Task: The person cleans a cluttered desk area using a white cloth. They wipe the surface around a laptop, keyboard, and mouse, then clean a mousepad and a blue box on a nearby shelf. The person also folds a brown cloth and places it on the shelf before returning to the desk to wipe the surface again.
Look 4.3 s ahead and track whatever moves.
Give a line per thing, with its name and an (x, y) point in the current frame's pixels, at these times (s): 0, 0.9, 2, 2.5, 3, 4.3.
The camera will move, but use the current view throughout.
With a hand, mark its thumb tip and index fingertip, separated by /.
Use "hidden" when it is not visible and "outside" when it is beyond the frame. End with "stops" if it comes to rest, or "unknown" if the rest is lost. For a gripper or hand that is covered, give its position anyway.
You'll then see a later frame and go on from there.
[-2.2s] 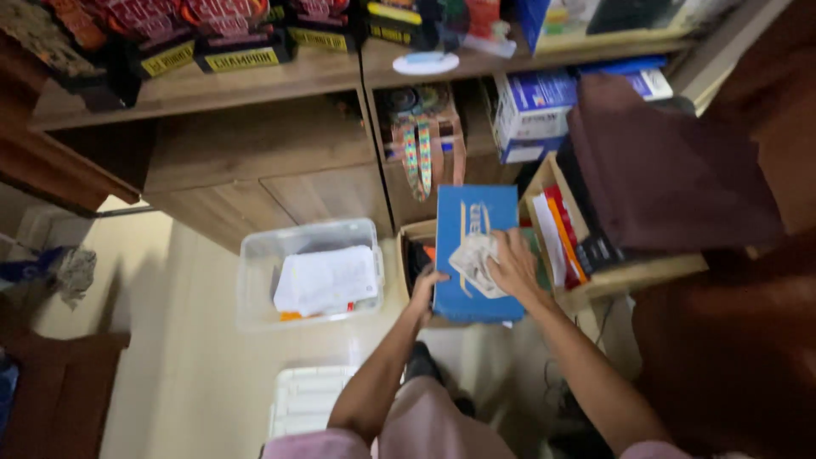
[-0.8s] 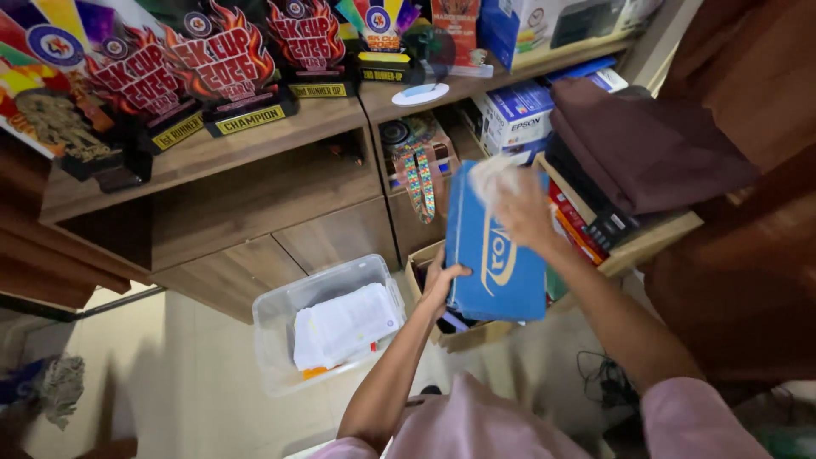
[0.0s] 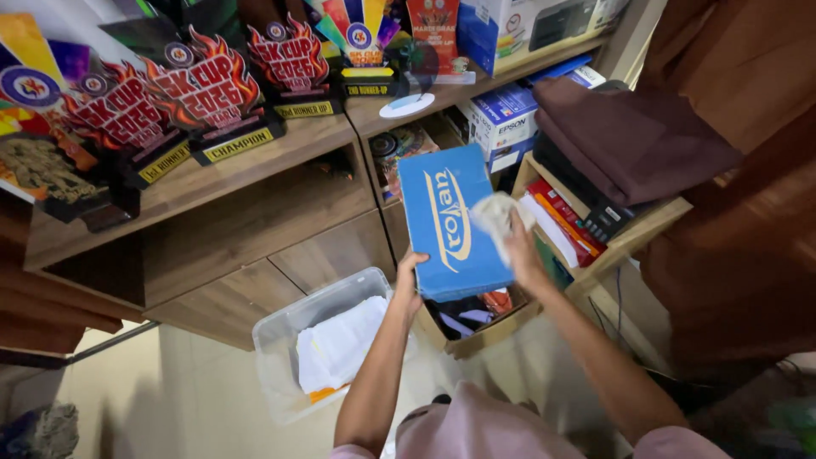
blue Trojan shoebox: (454, 222) (453, 221) (481, 259) (441, 199) (471, 241) (458, 233)
white wiping cloth: (498, 219) (504, 206) (517, 192) (529, 202) (502, 197) hidden
left hand: (426, 257)/(437, 244) (417, 257)/(442, 245) (386, 234)/(412, 237) (425, 225)/(428, 212) (427, 254)/(452, 238) (418, 251)/(440, 239)
right hand: (501, 243)/(503, 217) (504, 231)/(503, 211) (527, 199)/(509, 214) (513, 210)/(520, 198) (508, 179)/(523, 163) (495, 242)/(474, 241)

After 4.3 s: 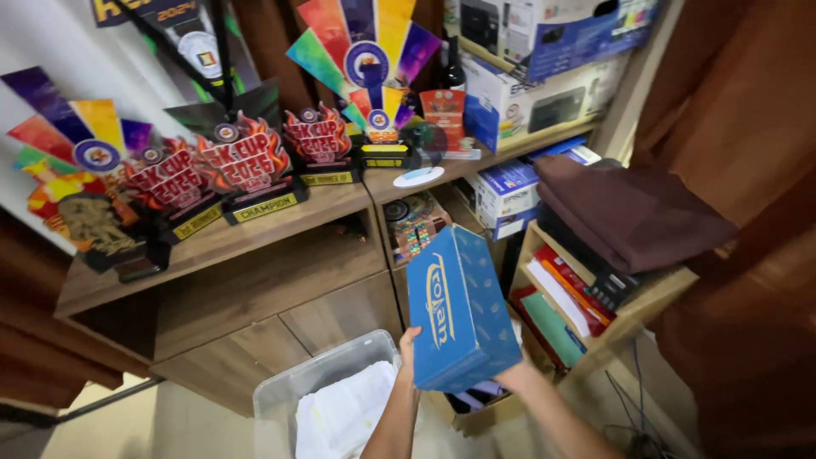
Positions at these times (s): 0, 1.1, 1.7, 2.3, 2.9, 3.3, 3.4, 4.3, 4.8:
blue Trojan shoebox: (459, 310) (481, 358) (469, 387) (487, 391) (453, 306) (471, 341) (474, 346) (575, 256) (625, 203)
white wiping cloth: hidden (508, 340) (542, 321) (516, 291) (477, 405) (521, 385) (532, 380) (627, 336) (675, 283)
left hand: (419, 327)/(441, 315) (442, 371)/(458, 338) (417, 386)/(447, 360) (424, 386)/(456, 357) (410, 337)/(434, 320) (422, 354)/(445, 340) (424, 357)/(447, 344) (565, 270)/(541, 252) (640, 209)/(614, 200)
right hand: (495, 319)/(474, 318) (509, 300)/(514, 278) (489, 281)/(466, 283) (492, 309)/(486, 304) (476, 363)/(458, 359) (509, 345)/(491, 347) (517, 336)/(498, 340) (633, 294)/(642, 291) (685, 230)/(680, 245)

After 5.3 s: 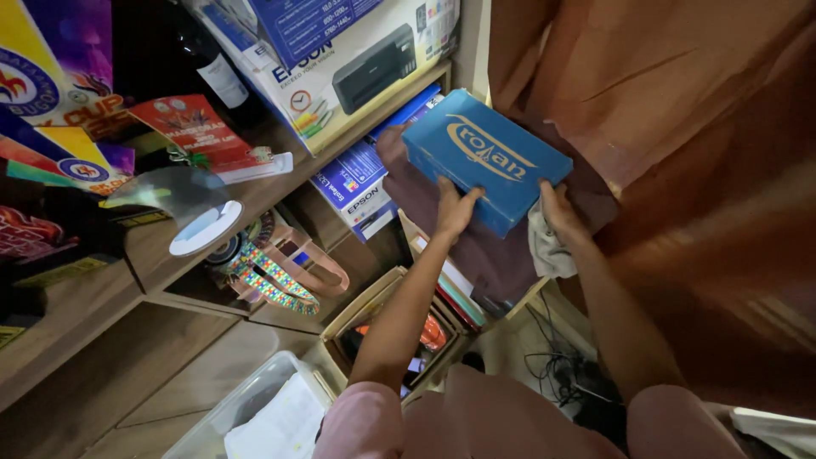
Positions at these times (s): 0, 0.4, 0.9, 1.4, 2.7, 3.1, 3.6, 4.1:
white wiping cloth: (548, 245) (545, 235) (550, 281) (557, 276) (403, 422) (386, 426) (378, 432) (365, 433)
lavender rolled fabric: (412, 374) (412, 374) (412, 374) (412, 374) (412, 374) (412, 374) (413, 365) (393, 350)
folded brown cloth: (500, 229) (500, 229) (505, 227) (498, 240) (456, 291) stops
left hand: (480, 187)/(451, 168) (473, 178)/(450, 163) (471, 230)/(440, 208) (466, 232)/(438, 206) (401, 413)/(406, 400) (379, 427)/(384, 429) (376, 430)/(379, 427) (359, 431)/(346, 409)
right hand: (543, 178)/(553, 181) (537, 168)/(543, 185) (522, 265)/(552, 231) (530, 258)/(557, 230) (391, 381)/(391, 385) (396, 381)/(402, 381) (404, 385)/(408, 372) (418, 353)/(416, 347)

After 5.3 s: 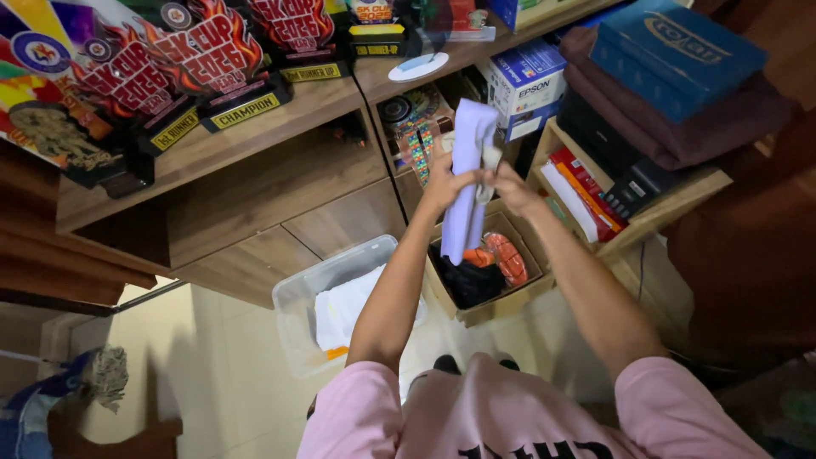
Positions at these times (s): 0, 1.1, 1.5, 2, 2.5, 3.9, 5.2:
white wiping cloth: (488, 166) (523, 161) (539, 120) (527, 167) (501, 192) (508, 185) (501, 170)
lavender rolled fabric: (468, 182) (460, 168) (498, 181) (496, 188) (479, 187) (496, 149) (471, 126)
left hand: (481, 176)/(477, 161) (445, 136)/(454, 130) (487, 136)/(493, 125) (489, 139)/(495, 133) (493, 132)/(482, 126) (490, 159)/(490, 149) (497, 163)/(494, 149)
right hand: (487, 170)/(478, 150) (561, 152)/(575, 145) (550, 119)/(549, 109) (510, 164)/(525, 153) (500, 181)/(503, 163) (504, 159)/(501, 157) (497, 167)/(499, 150)

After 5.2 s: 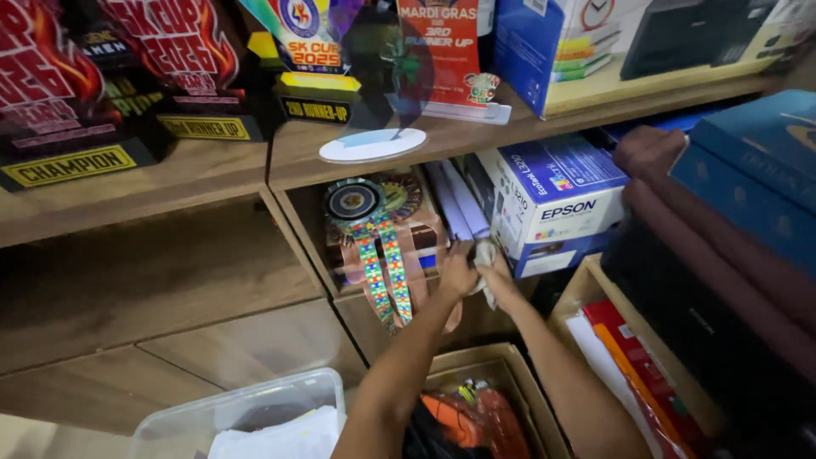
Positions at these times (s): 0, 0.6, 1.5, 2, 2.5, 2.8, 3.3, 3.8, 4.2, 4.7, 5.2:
white wiping cloth: (486, 270) (497, 361) (433, 388) (378, 404) outside (285, 444) (214, 423) (210, 431) (213, 434) (266, 456) outside
lavender rolled fabric: (456, 200) (372, 181) stops
left hand: (479, 262)/(475, 242) (477, 364)/(473, 352) (379, 377)/(380, 383) (360, 445)/(362, 422) outside/(307, 434) (216, 429)/(221, 389) (132, 415)/(179, 398) (128, 456)/(142, 370) (156, 448)/(162, 425) (233, 440)/(234, 438) (241, 447)/(254, 443)
right hand: (480, 266)/(484, 242) (490, 351)/(487, 345) (445, 386)/(447, 364) (399, 406)/(405, 340) outside/(338, 458) (259, 443)/(264, 429) (267, 375)/(243, 381) (236, 426)/(292, 379) outside/(256, 438) (298, 441)/(318, 447) (279, 441)/(280, 427)

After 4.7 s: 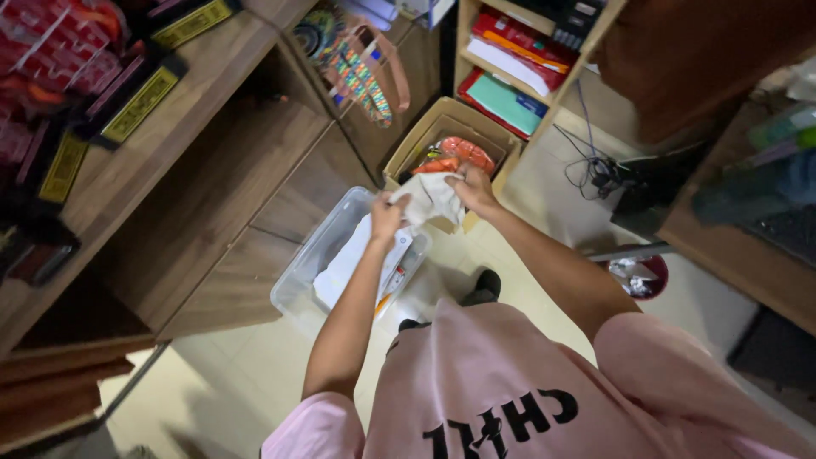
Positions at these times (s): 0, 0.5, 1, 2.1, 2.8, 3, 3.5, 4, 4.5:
white wiping cloth: (430, 199) (419, 218) (391, 242) (671, 247) (771, 267) (768, 268) (770, 235) (770, 235) hidden
left hand: (410, 195)/(407, 198) (409, 208)/(411, 208) (372, 240)/(371, 232) (655, 250)/(659, 235) (740, 264)/(738, 260) (739, 265)/(735, 261) (738, 237)/(734, 217) (589, 209)/(581, 199) (411, 288)/(401, 282)
right hand: (446, 179)/(456, 180) (431, 191)/(423, 189) (396, 236)/(396, 225) (706, 249)/(687, 249) (799, 278)/(795, 275) (805, 279)/(800, 273) (760, 267)/(748, 271) (629, 206)/(624, 204) (449, 241)/(445, 234)

